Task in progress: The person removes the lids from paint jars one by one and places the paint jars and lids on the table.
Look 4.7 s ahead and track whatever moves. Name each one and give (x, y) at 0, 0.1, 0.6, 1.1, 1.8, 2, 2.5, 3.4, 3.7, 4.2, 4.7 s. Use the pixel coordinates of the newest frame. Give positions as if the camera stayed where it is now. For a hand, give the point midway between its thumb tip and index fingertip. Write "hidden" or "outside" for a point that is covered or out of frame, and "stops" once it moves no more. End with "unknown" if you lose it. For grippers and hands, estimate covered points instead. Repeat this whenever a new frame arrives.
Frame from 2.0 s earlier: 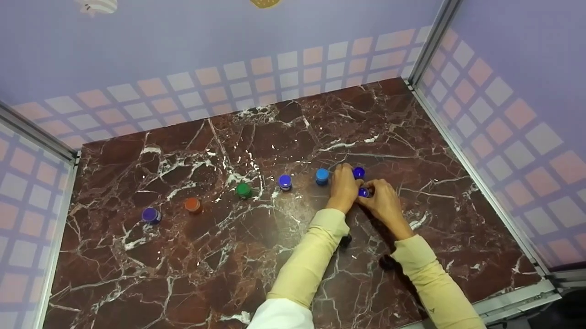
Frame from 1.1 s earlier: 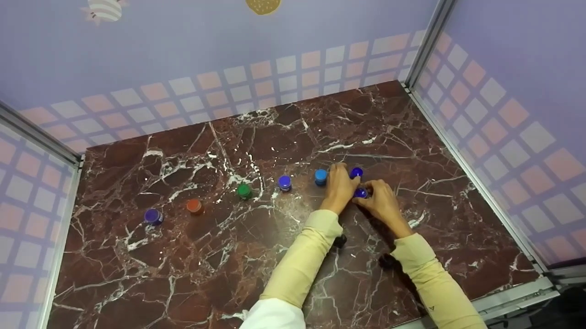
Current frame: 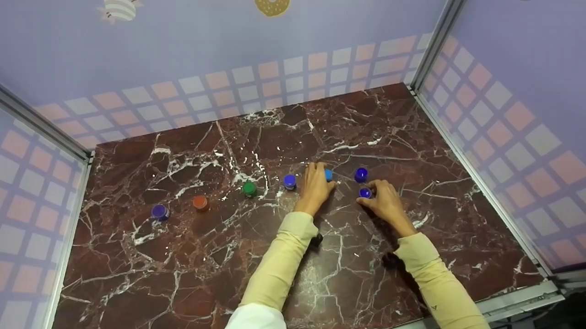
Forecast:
light blue paint jar: (327, 177) (327, 177) (326, 180) (325, 198) (312, 220) (310, 224) (302, 232) (295, 239) (293, 242) stops
light blue jar lid: (328, 174) (328, 173) (327, 177) (326, 195) (313, 217) (310, 221) (303, 228) (296, 236) (294, 239) stops
left hand: (326, 170) (326, 170) (324, 176) (322, 194) (309, 215) (307, 219) (298, 226) (288, 235) (282, 241) (287, 239) (291, 242)
right hand: (360, 190) (360, 190) (359, 190) (360, 190) (357, 191) (348, 194) (319, 212) (289, 235) (287, 239) stops

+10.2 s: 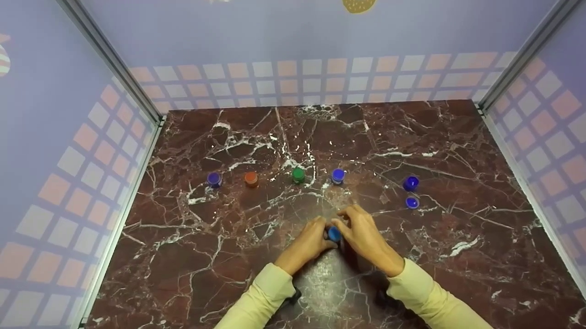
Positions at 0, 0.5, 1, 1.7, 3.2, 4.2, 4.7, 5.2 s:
right hand: (332, 215) (327, 226) (326, 229) (328, 237) (327, 228) (330, 238) (331, 219) (331, 218)

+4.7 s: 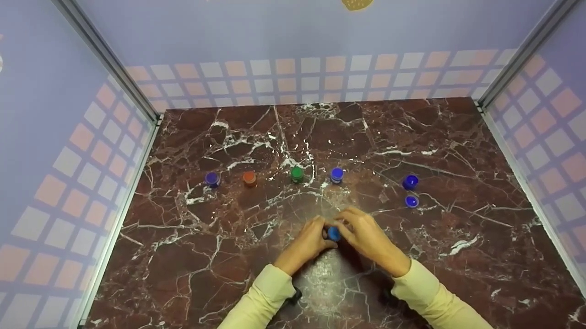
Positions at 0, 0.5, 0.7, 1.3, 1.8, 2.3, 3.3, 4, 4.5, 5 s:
light blue paint jar: (332, 236) (328, 235) (331, 232) (328, 233) (329, 235) (330, 236) (336, 235) (349, 230) (367, 228) (389, 226)
light blue jar lid: (333, 233) (330, 233) (333, 229) (329, 231) (330, 233) (334, 235) (362, 225) (382, 226) (398, 231) (419, 231)
left hand: (330, 234) (330, 234) (330, 232) (326, 233) (326, 232) (330, 234) (333, 233) (349, 227) (365, 225) (385, 221)
right hand: (330, 218) (330, 218) (327, 224) (328, 229) (328, 233) (329, 233) (358, 220) (377, 220) (393, 226) (411, 226)

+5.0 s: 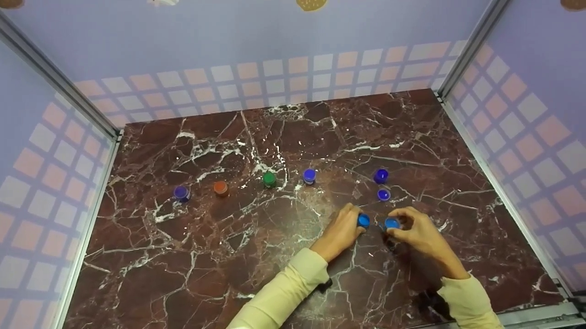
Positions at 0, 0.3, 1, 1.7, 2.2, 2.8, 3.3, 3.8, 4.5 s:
light blue paint jar: (363, 221) (376, 217) (387, 212) stops
light blue jar lid: (392, 224) (403, 220) (403, 227) (394, 230) stops
left hand: (360, 217) (373, 213) (384, 207) (385, 206) (384, 207) (380, 207) (368, 204) (327, 190) (303, 172)
right hand: (384, 220) (397, 217) (397, 222) (389, 226) stops

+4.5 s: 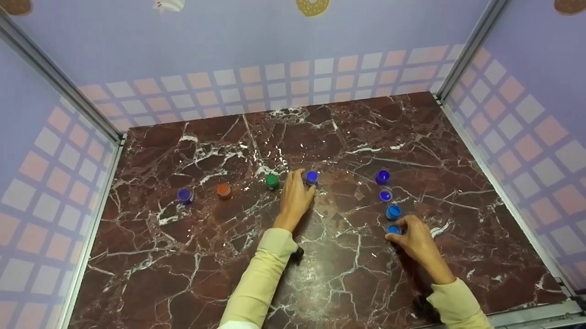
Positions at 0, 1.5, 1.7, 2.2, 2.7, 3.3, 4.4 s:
violet-blue paint jar with lid: (311, 177) (310, 186) (309, 189) (304, 199) (302, 210) (299, 226) (300, 245)
left hand: (305, 174) (310, 182) (308, 186) (303, 196) (302, 209) (299, 224) (297, 243)
right hand: (388, 228) (390, 228) (389, 227) (390, 220) (373, 210) (340, 214) (292, 242)

